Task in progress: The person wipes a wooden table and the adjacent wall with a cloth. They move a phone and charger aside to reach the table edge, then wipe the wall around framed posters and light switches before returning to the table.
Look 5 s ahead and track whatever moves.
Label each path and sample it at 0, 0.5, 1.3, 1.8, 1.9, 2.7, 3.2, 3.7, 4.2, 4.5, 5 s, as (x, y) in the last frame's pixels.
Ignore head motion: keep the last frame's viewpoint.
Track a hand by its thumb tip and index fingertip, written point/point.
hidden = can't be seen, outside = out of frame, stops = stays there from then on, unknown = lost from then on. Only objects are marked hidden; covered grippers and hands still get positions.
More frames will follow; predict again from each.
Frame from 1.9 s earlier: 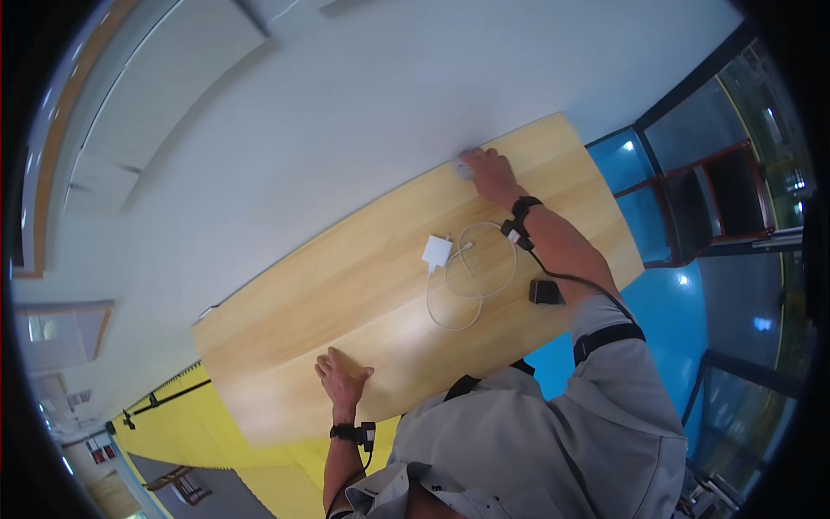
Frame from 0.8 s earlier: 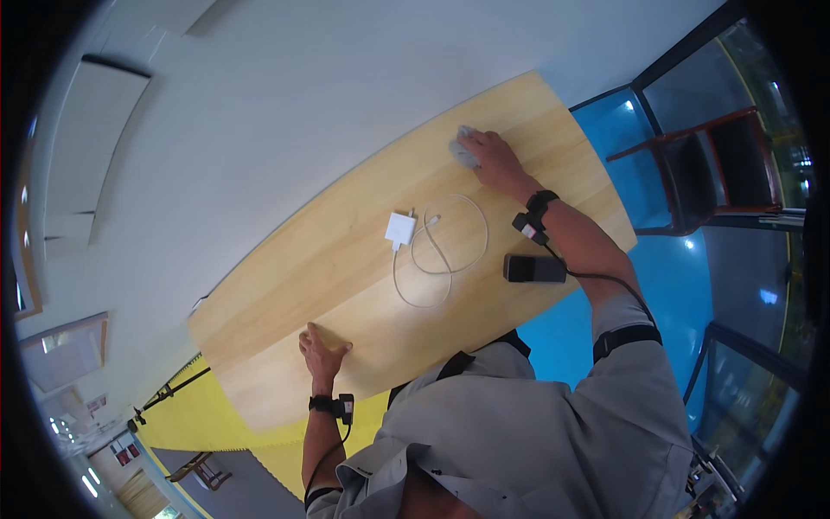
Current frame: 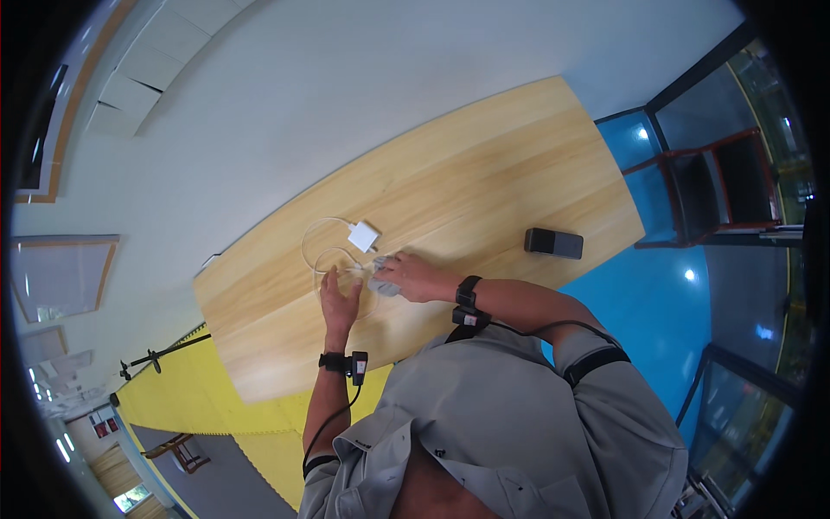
gray cloth: (383, 276) (481, 159) (368, 231) (468, 140) (518, 139) (563, 214) (481, 209) (512, 199) (457, 248) (404, 219) (575, 174)
white charger with cable: (363, 236) (356, 237) (348, 296) (340, 304) stops
black and gray phone: (554, 243) (554, 243) (554, 243) (554, 243) (554, 243) (554, 243) (474, 263) (395, 264) (360, 269) stops
left hand: (362, 284)/(335, 267) (369, 278)/(344, 253) (366, 305)/(352, 285) (397, 299)/(383, 273) (407, 297)/(394, 269) (463, 283)/(449, 246) (473, 289)/(467, 247) (405, 278)/(384, 271) (377, 286)/(350, 268) (413, 319)/(402, 295) (423, 309)/(408, 282)
right hand: (401, 281)/(379, 273) (486, 175)/(483, 147) (387, 237)/(368, 224) (482, 153)/(472, 134) (528, 157)/(522, 133) (560, 229)/(572, 202) (483, 227)/(488, 196) (518, 217)/(516, 187) (473, 266)/(459, 240) (425, 234)/(406, 212) (575, 190)/(582, 163)

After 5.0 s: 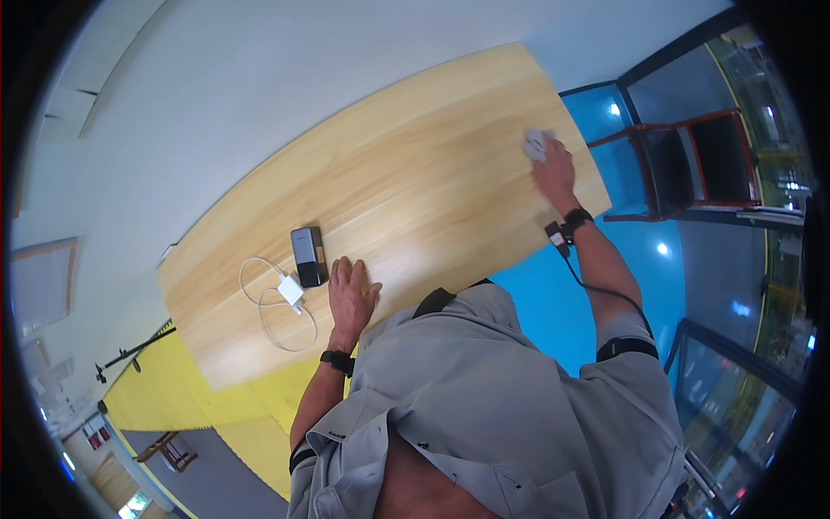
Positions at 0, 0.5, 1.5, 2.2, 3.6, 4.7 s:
gray cloth: (537, 145) (511, 207) (550, 121) (414, 219) (338, 211) (474, 70)
right hand: (537, 162)/(545, 134) (510, 230)/(515, 200) (547, 136)/(559, 113) (435, 235)/(414, 213) (359, 215)/(335, 204) (475, 83)/(476, 59)

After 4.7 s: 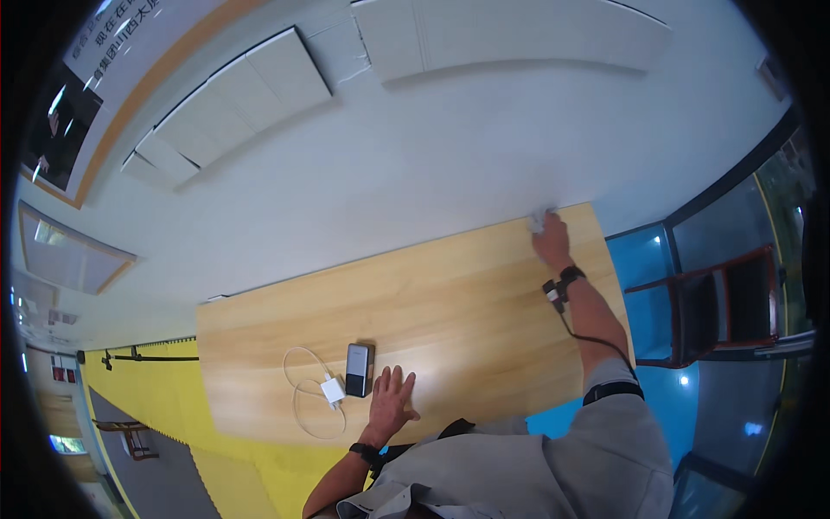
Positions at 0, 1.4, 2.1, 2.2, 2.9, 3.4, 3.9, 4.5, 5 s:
gray cloth: (539, 221) (634, 102) (280, 150) (238, 174) (297, 185) (525, 150) (522, 114) (313, 232) (381, 231)
right hand: (538, 234)/(543, 209) (617, 106)/(638, 99) (280, 177)/(285, 126) (246, 196)/(239, 151) (303, 209)/(287, 174) (513, 160)/(536, 145) (500, 114)/(531, 110) (298, 233)/(310, 215) (370, 229)/(376, 218)

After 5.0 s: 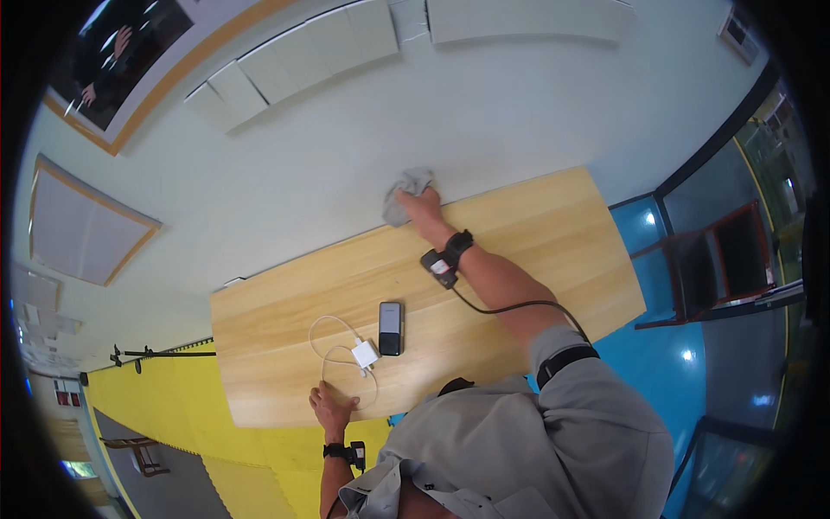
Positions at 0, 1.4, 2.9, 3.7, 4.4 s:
gray cloth: (407, 193) (435, 175) (558, 149) (368, 183) (280, 221)
right hand: (397, 191)/(401, 182) (426, 167)/(439, 159) (558, 139)/(565, 139) (356, 179)/(375, 171) (272, 217)/(277, 210)

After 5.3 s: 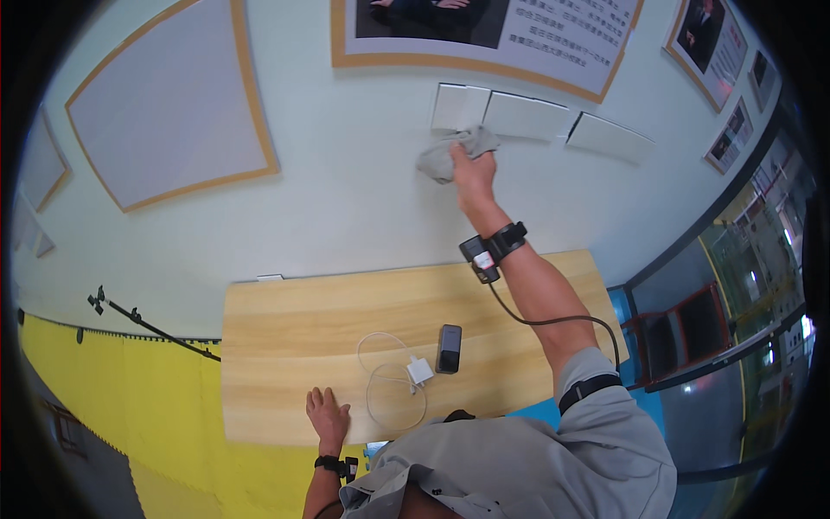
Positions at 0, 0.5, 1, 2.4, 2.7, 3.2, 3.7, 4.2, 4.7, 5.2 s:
gray cloth: (455, 153) (356, 106) (389, 129) outside outside (593, 31) (531, 61) (569, 21) (618, 71) (655, 76)
left hand: (347, 410)/(329, 391) (349, 407)/(330, 390) (349, 408)/(331, 392) (352, 406)/(336, 391) (347, 407)/(330, 391) (340, 409)/(324, 393) (351, 398)/(331, 383) (399, 391)/(383, 377) (436, 396)/(424, 385) (440, 404)/(427, 388)
right hand: (451, 145)/(467, 135) (362, 122)/(363, 87) (400, 147)/(382, 126) outside (400, 10)/outside (581, 42)/(603, 17) (520, 76)/(517, 48) (558, 35)/(563, 5) (611, 85)/(627, 61) (652, 81)/(666, 67)

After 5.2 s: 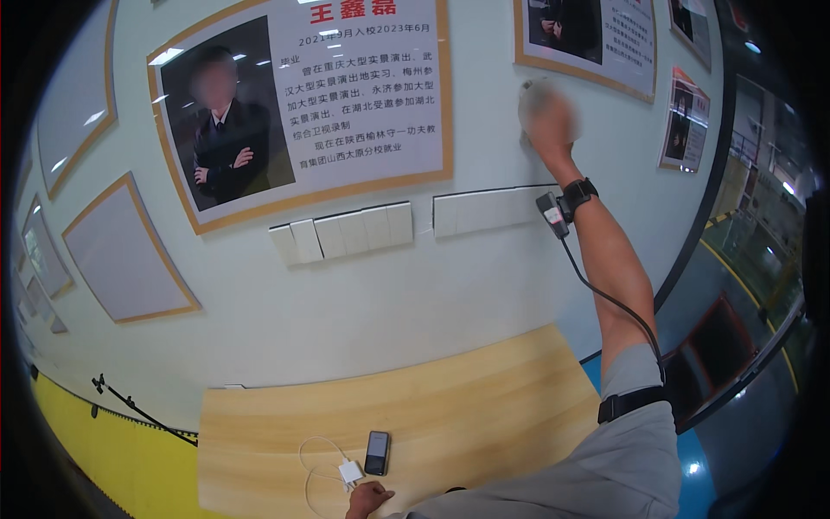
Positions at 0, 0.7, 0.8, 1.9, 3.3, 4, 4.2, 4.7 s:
gray cloth: (537, 104) (553, 119) (566, 129) (554, 154) (533, 240) (401, 265) (354, 279) (262, 296)
left hand: (395, 500)/(385, 485) (387, 496)/(375, 495) (387, 496)/(375, 495) (384, 496)/(371, 495) (387, 496)/(374, 496) (392, 504)/(383, 502) outside outside
right hand: (536, 112)/(547, 85) (552, 134)/(560, 108) (565, 141)/(575, 118) (557, 167)/(560, 141) (522, 244)/(535, 239) (395, 276)/(409, 247) (351, 290)/(361, 260) (265, 306)/(262, 278)

